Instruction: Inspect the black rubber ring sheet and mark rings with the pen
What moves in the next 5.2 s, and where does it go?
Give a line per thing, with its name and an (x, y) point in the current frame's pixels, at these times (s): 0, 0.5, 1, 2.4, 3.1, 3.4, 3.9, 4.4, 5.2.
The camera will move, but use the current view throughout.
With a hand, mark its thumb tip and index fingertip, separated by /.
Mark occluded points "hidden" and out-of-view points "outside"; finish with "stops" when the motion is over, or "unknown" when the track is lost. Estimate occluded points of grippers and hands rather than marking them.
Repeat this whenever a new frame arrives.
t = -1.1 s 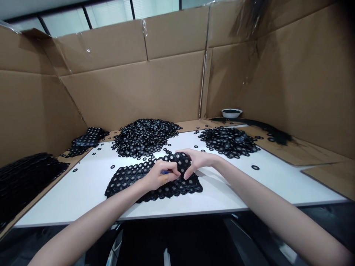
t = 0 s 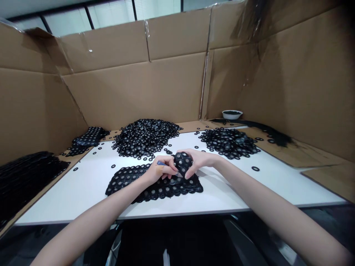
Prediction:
blue pen: (165, 166) (158, 156) (164, 159) (165, 163) (165, 166) (168, 169) (166, 167) (164, 167) (166, 170)
left hand: (176, 171)/(173, 171) (169, 158)/(166, 159) (173, 160)/(171, 163) (174, 163)/(173, 168) (174, 167)/(174, 171) (176, 169)/(176, 173) (176, 167)/(176, 172) (174, 167)/(172, 171) (176, 173)/(174, 177)
right hand: (189, 179)/(177, 163) (193, 178)/(180, 161) (179, 164)/(179, 162) (180, 169)/(181, 165) (180, 169)/(180, 165) (180, 170)/(179, 166) (184, 176)/(180, 166) stops

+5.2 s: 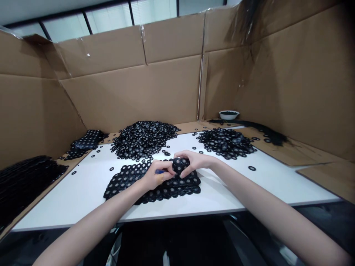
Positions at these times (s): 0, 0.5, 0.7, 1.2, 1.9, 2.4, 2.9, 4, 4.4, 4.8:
left hand: (173, 174)/(172, 178) (175, 176)/(175, 180) (174, 174)/(174, 178) (174, 171)/(174, 176) (172, 174)/(171, 178) (174, 179)/(173, 184) (176, 181)/(174, 185) (175, 177)/(171, 179) stops

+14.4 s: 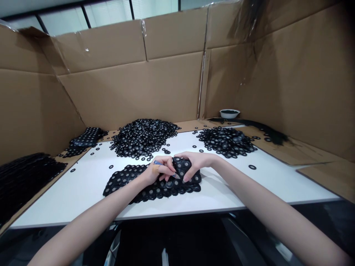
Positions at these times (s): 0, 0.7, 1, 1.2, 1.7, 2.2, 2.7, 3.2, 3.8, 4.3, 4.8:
blue pen: (165, 168) (164, 168) (161, 163) (161, 162) (162, 163) (163, 164) (162, 165) (161, 164) (160, 161) (164, 165) (164, 165)
left hand: (173, 173)/(171, 172) (172, 171)/(169, 170) (170, 165)/(167, 165) (169, 164)/(166, 164) (170, 165)/(167, 165) (171, 166)/(168, 166) (172, 167)/(169, 167) (171, 166)/(168, 166) (171, 162)/(168, 163) (176, 163)/(175, 167) (176, 165)/(174, 168)
right hand: (187, 182)/(176, 169) (187, 182)/(175, 169) (191, 182)/(177, 168) (189, 179)/(180, 168) (189, 177)/(179, 166) (188, 178)/(177, 167) (189, 179)/(178, 168) (190, 177)/(179, 166) (182, 169)/(180, 161) (183, 165)/(183, 163) (184, 167)/(183, 161)

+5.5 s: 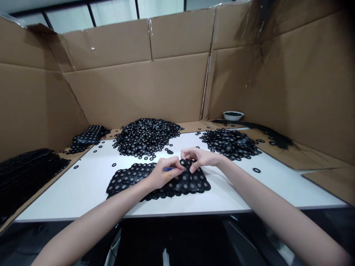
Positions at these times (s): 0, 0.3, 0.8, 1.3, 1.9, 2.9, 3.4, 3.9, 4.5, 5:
blue pen: (171, 168) (171, 168) (168, 166) (170, 170) (174, 174) (172, 176) (175, 179) (167, 163) stops
left hand: (182, 170)/(182, 172) (183, 172)/(182, 174) (178, 168)/(176, 170) (182, 175)/(180, 176) (185, 181)/(184, 183) (184, 182)/(182, 185) (187, 186)/(187, 188) (177, 167)/(175, 167) (178, 163)/(177, 162) (178, 164)/(177, 165)
right hand: (191, 175)/(187, 161) (190, 175)/(187, 161) (195, 181)/(183, 164) (195, 182)/(185, 166) (196, 183)/(185, 168) (197, 186)/(183, 167) (199, 187)/(181, 169) (190, 169)/(185, 166) (183, 163)/(183, 161) (184, 162)/(185, 162)

